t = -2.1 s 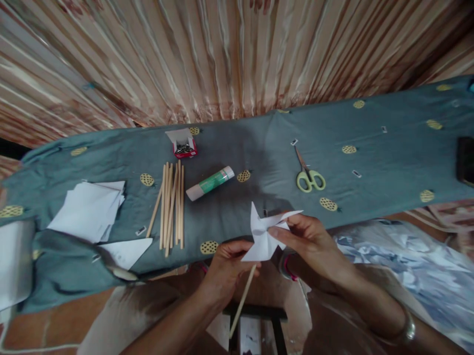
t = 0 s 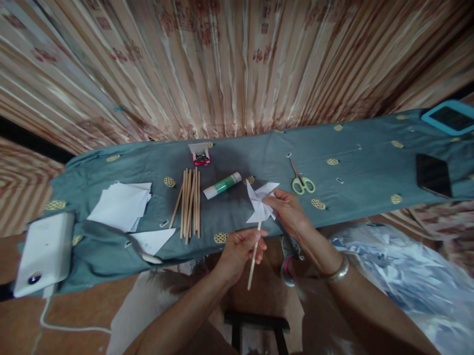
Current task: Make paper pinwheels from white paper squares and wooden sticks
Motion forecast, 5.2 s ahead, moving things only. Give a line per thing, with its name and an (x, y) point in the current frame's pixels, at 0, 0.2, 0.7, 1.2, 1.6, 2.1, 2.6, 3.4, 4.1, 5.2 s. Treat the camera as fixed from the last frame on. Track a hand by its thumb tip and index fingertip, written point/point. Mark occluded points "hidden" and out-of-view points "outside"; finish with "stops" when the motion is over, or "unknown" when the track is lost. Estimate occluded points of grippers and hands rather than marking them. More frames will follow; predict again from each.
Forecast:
white paper pinwheel: (261, 202) (261, 198) (258, 192) (256, 183) (256, 179) (256, 177) (255, 178) (263, 180) (262, 178) (260, 177)
wooden stick: (255, 252) (253, 249) (253, 240) (251, 230) (252, 223) (253, 221) (253, 222) (255, 226) (256, 223) (256, 220)
small metal thumbtack: hidden hidden (258, 192) (256, 183) (256, 177) (257, 176) (256, 177) (263, 180) (263, 178) (260, 176)
left hand: (266, 231)/(269, 234) (263, 231)/(267, 231) (262, 227)/(265, 229) (260, 217)/(262, 219) (261, 211)/(263, 213) (262, 210)/(264, 212) (262, 211)/(264, 212) (265, 215)/(267, 217) (265, 213)/(267, 215) (265, 211)/(267, 213)
right hand: (260, 198)/(261, 198) (260, 196)/(262, 194) (259, 192)/(258, 190) (268, 186)/(271, 192) (271, 186)/(274, 193) (267, 191)/(270, 199) (261, 195)/(267, 204) (288, 174)/(289, 177) (277, 183)/(279, 190) (267, 192)/(271, 202)

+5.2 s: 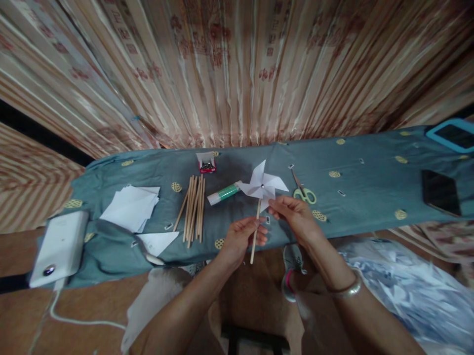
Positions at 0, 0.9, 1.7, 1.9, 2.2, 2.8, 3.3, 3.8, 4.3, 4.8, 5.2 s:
white paper pinwheel: (262, 186) (263, 188) (294, 195) (294, 193) (289, 192) (289, 191) (281, 189) (277, 188) (272, 191) (267, 197) (264, 202)
wooden stick: (256, 228) (255, 229) (277, 231) (277, 225) (274, 220) (273, 216) (264, 210) (258, 204) (252, 204) (245, 205) (245, 205)
small metal thumbtack: (262, 185) (263, 188) (294, 195) (294, 193) (289, 191) hidden hidden hidden hidden hidden hidden
left hand: (265, 219)/(267, 221) (265, 220)/(267, 222) (287, 225)/(282, 226) (284, 223)/(281, 224) (281, 220)/(277, 220) (277, 219)/(275, 219) (266, 215)/(267, 214) (255, 210)/(257, 221) (250, 209)/(256, 209) (264, 205)/(261, 195) (266, 209)/(263, 207)
right hand: (268, 201)/(272, 211) (292, 191)/(293, 207) (303, 188)/(301, 192) (302, 189)/(303, 196) (299, 190)/(299, 198) (288, 191)/(289, 193) (281, 188)/(282, 191) (275, 187)/(276, 187) (270, 192)/(272, 194) (267, 200)/(267, 201) (264, 205)/(264, 203)

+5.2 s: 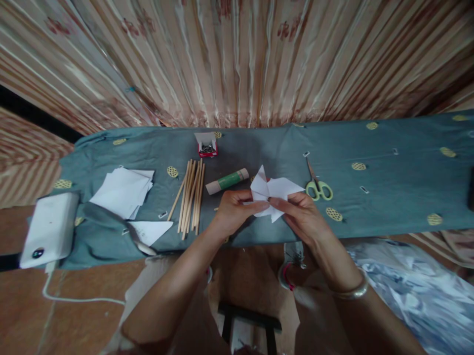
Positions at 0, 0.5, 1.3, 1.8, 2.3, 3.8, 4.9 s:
left hand: (272, 206)/(268, 203) (273, 203)/(268, 199) (268, 196)/(265, 194) (272, 198)/(269, 197) (267, 197)/(265, 194) (274, 204)/(272, 207) (277, 206)/(274, 204)
right hand: (270, 201)/(270, 198) (270, 202)/(271, 197) (284, 192)/(289, 193) (275, 201)/(270, 198) (299, 193)/(298, 193) (278, 198)/(292, 209) (277, 200)/(289, 209)

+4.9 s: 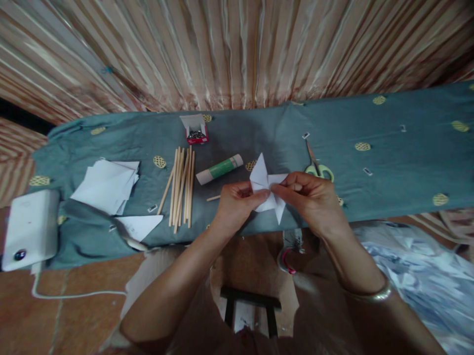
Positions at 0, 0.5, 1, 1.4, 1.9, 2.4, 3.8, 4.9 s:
white paper pinwheel: (268, 188) (268, 189) (252, 175) (250, 172) (251, 174) (252, 175) (262, 186) (263, 186)
left hand: (272, 194)/(269, 192) (271, 193)/(269, 191) (253, 178)/(251, 176) (250, 175)/(248, 172) (251, 176)/(249, 173) (252, 178)/(250, 175) (264, 191)/(262, 194) (264, 193)/(263, 196)
right hand: (272, 188)/(286, 197) (270, 188)/(284, 197) (302, 174)/(300, 177) (283, 186)/(279, 185) (273, 197)/(268, 200) (276, 197)/(271, 197) (269, 194)/(272, 190) (267, 193)/(268, 193)

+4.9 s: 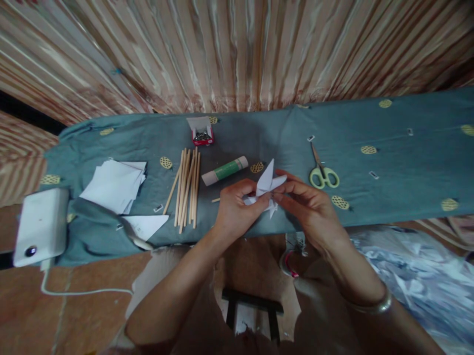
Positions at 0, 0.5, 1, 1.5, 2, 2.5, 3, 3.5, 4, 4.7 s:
white paper pinwheel: (270, 187) (268, 192) (275, 201) (277, 208) (274, 202) (275, 203) (274, 202) (294, 210) (300, 207) (311, 205)
wooden stick: (244, 192) (244, 192) (244, 192) (244, 192) (244, 192) (244, 192) (244, 192) (248, 189) (274, 198) (278, 202)
left hand: (270, 195)/(269, 198) (276, 197)/(270, 198) (283, 206)/(276, 201) (279, 211)/(276, 210) (276, 205)/(273, 200) (275, 204)/(270, 204) (278, 207)/(273, 204) (259, 189)/(264, 184) (276, 199)/(280, 201) (281, 207)/(277, 210)
right hand: (273, 195)/(275, 194) (274, 197)/(281, 173) (279, 205)/(277, 188) (278, 210)/(275, 205) (275, 202)/(273, 200) (276, 203)/(274, 200) (275, 205)/(272, 202) (299, 209)/(295, 210) (308, 207)/(306, 207) (327, 207)/(318, 200)

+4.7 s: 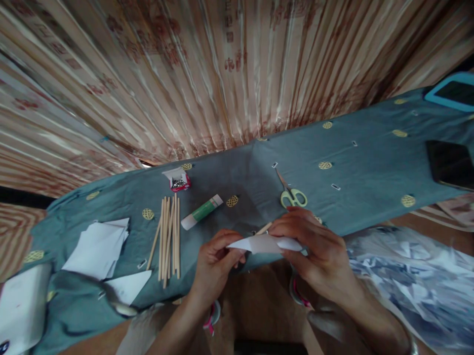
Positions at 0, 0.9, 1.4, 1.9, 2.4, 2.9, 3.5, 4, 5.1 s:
white paper pinwheel: (267, 244) (265, 226) (253, 230) (243, 251) (248, 252) (247, 250) (247, 249) (247, 249) (212, 202)
wooden stick: (250, 239) (247, 254) (238, 284) (239, 323) (248, 319) (248, 316) (249, 314) (249, 312) (224, 267)
left hand: (248, 246)/(248, 248) (254, 252)/(256, 249) (250, 265)/(250, 252) (248, 302)/(245, 277) (253, 297)/(250, 277) (249, 295)/(254, 283) (253, 293)/(255, 283) (253, 292)/(255, 283) (224, 247)/(231, 233)
right hand: (281, 242)/(270, 239) (268, 227)/(266, 227) (256, 232)/(258, 227) (246, 246)/(250, 238) (250, 245)/(252, 232) (251, 244)/(253, 233) (250, 244)/(253, 233) (250, 244)/(253, 234) (254, 194)/(255, 197)

